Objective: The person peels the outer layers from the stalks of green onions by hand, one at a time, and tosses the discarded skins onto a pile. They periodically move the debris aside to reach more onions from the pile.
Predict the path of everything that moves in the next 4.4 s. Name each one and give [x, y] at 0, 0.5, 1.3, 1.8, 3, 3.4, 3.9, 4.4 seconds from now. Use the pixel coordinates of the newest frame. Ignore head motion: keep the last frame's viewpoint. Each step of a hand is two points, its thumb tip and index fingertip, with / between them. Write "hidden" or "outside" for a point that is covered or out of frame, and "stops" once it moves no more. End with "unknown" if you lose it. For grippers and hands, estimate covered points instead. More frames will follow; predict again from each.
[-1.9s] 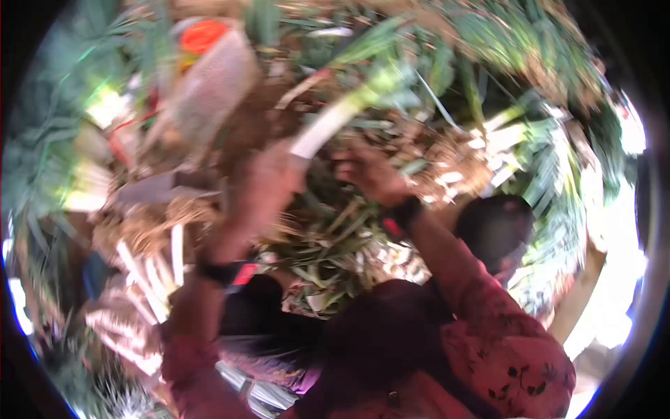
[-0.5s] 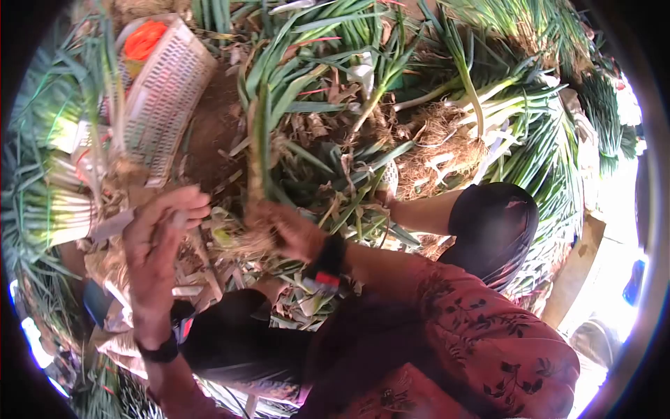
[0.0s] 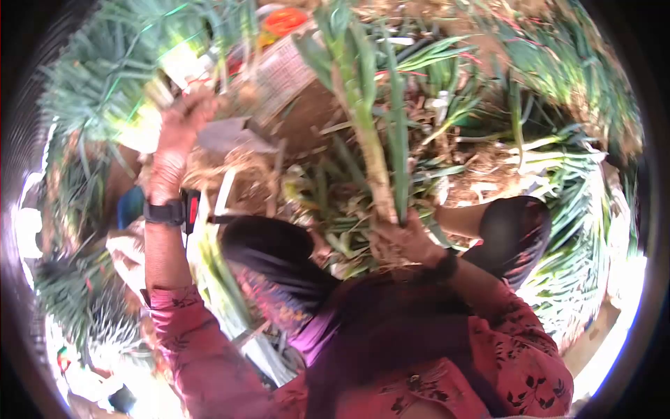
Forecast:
thick green onion: [358, 113] [300, 132] [278, 119] [255, 127] [334, 80] [331, 89] [332, 115] [304, 84]
left hand: [214, 103]/[213, 96] [282, 146]/[277, 143] [256, 101]/[263, 86] [218, 110]/[236, 94] [372, 179]/[372, 172] [317, 113]/[310, 104] [325, 121]/[376, 103] [329, 144]/[359, 128]
right hand: [378, 223]/[374, 226] [365, 265]/[364, 262] [352, 189]/[346, 175] [381, 197]/[377, 191] [369, 179]/[372, 163] [371, 186]/[378, 162] [381, 248]/[375, 247] [391, 242]/[375, 253]

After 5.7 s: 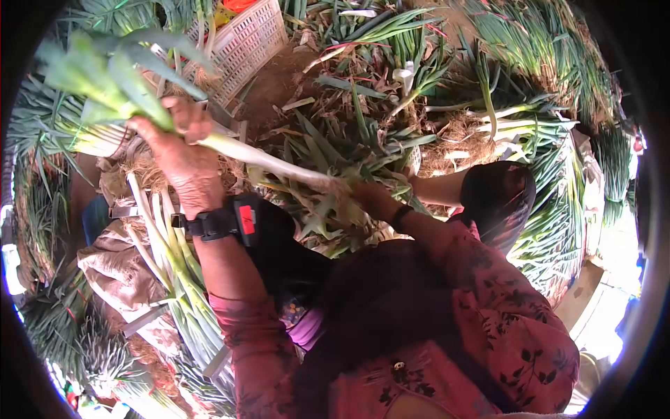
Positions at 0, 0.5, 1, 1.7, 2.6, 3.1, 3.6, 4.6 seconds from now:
thick green onion: [173, 124] [178, 102] [189, 86] [178, 79] [178, 108] [197, 88] [199, 70] outside
left hand: [129, 119]/[172, 101] [157, 107]/[185, 68] [175, 94]/[185, 73] [197, 91]/[185, 75] [165, 104]/[162, 94] [203, 82]/[208, 76] [190, 76]/[206, 71] [276, 59]/[273, 51]
right hand: [356, 199]/[353, 188] [312, 157]/[307, 124] [286, 149]/[292, 128] [276, 138]/[281, 122] [341, 172]/[341, 158] [340, 223]/[339, 215] [359, 240]/[345, 226] [382, 48]/[371, 48]

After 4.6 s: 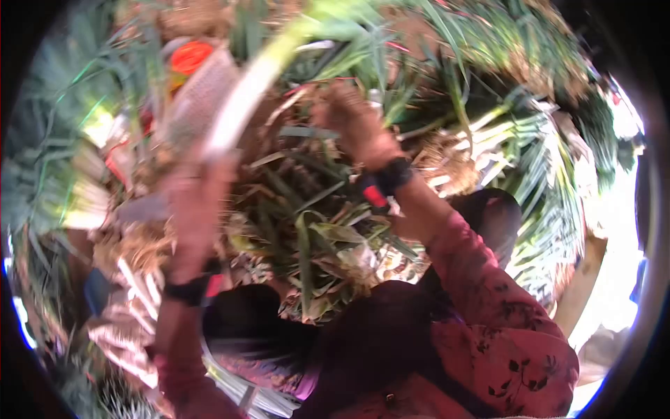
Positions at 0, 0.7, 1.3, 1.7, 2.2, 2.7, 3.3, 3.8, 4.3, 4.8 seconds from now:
thick green onion: [281, 50] [131, 110] [131, 110] [131, 110] [131, 110] [131, 110] [131, 110] [131, 110] hidden hidden
slender green onion: [394, 113] [385, 111] [275, 120] [201, 268] [132, 337] [170, 262] [168, 284] [203, 251] [178, 224] [549, 184]
left hand: [216, 161]/[213, 149] [205, 119]/[205, 115] [262, 125]/[258, 114] [215, 216]/[226, 203] [131, 262]/[154, 255] [141, 218]/[150, 189] [128, 227]/[136, 197] [143, 219]/[156, 191] [115, 217]/[131, 181] [283, 167]/[293, 140]
right hand: [331, 109]/[320, 109] [373, 125]/[370, 132] [295, 198]/[296, 197] [279, 246]/[265, 244] [318, 247]/[311, 238] [275, 240]/[270, 219] [313, 269]/[315, 254] [286, 229]/[285, 211] [343, 235]/[338, 223] [535, 207]/[529, 197]

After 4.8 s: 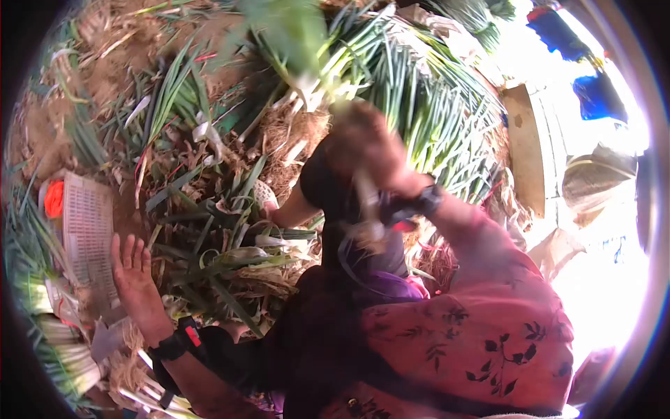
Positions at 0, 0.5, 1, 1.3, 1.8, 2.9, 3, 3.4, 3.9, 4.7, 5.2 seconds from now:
slender green onion: [333, 94] [316, 73] hidden hidden hidden hidden hidden hidden hidden hidden hidden
large leafy green onion: hidden [196, 107] [196, 107] [184, 126] [184, 121] [115, 279] [123, 284] [90, 322] [112, 297] [113, 293] [102, 272]
left hand: [111, 270]/[117, 237] [104, 259]/[110, 239] [109, 277]/[122, 268] [110, 278]/[124, 271] [114, 274]/[124, 262] [131, 294]/[111, 286] [115, 299]/[106, 284] [89, 333]/[81, 323] [132, 320]/[115, 306] [153, 325]/[147, 320] [118, 343]/[114, 316]
right hand: [351, 126]/[339, 121] [311, 98]/[313, 96] [225, 163]/[231, 153] [189, 166]/[194, 166] [188, 147]/[191, 143] [159, 296]/[158, 291] [157, 275]/[157, 277] [234, 282]/[214, 268] [204, 350]/[197, 345] [214, 337]/[216, 335] [211, 334]/[197, 325]

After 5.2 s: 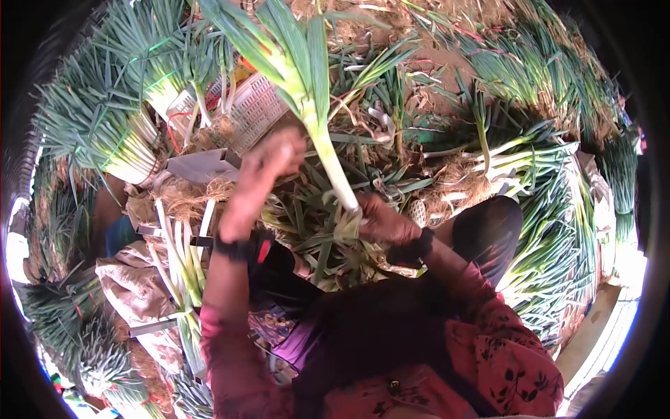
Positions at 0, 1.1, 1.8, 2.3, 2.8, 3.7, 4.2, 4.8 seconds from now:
large leafy green onion: [312, 120] [278, 154] [245, 155] [255, 151] [228, 144] [199, 142] [213, 138] [196, 130]
left hand: [293, 158]/[302, 146] [266, 136]/[264, 124] [221, 131]/[227, 117] [238, 134]/[230, 120] [203, 136]/[207, 121] [173, 137]/[205, 116] [210, 133]/[221, 130] [207, 134]/[211, 129]
right hand: [346, 232]/[337, 219] [297, 172]/[290, 165] [357, 231]/[355, 222] [301, 195]/[306, 180] [304, 200]/[301, 196] [301, 207]/[294, 201] [321, 236]/[324, 231] [294, 212]/[297, 203]

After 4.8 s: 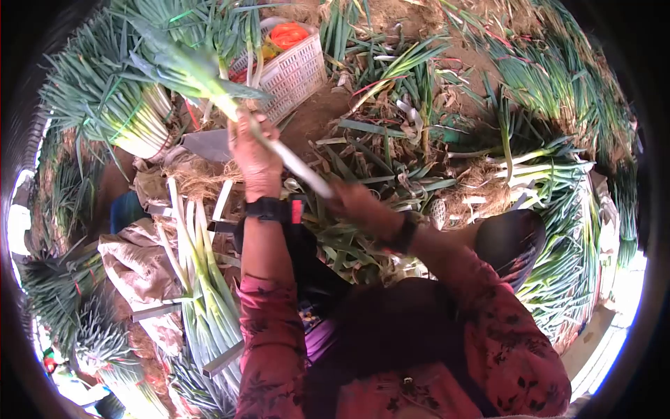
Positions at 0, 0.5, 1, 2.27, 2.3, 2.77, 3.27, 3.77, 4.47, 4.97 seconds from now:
large leafy green onion: [228, 105] [317, 109] [387, 137] [233, 59] stops
long-leaved green onion: [426, 113] [426, 113] [426, 113] [427, 112] [426, 113] [399, 118] [396, 158] [345, 151] [326, 141] [300, 145]
left hand: [241, 110]/[245, 105] [349, 118]/[346, 115] [407, 162]/[404, 137] [285, 80]/[279, 77] [307, 84]/[299, 82] [362, 126]/[361, 131] [378, 151]/[374, 146] [334, 114]/[327, 96] [286, 115]/[302, 102] [270, 127]/[294, 119]
right hand: [327, 203]/[331, 194] [389, 261]/[378, 253] [431, 121]/[406, 114] [430, 145]/[431, 148] [429, 145]/[431, 149] [377, 155]/[368, 156] [384, 208]/[376, 203] [380, 242]/[379, 218] [404, 184]/[403, 179] [349, 192]/[346, 178]

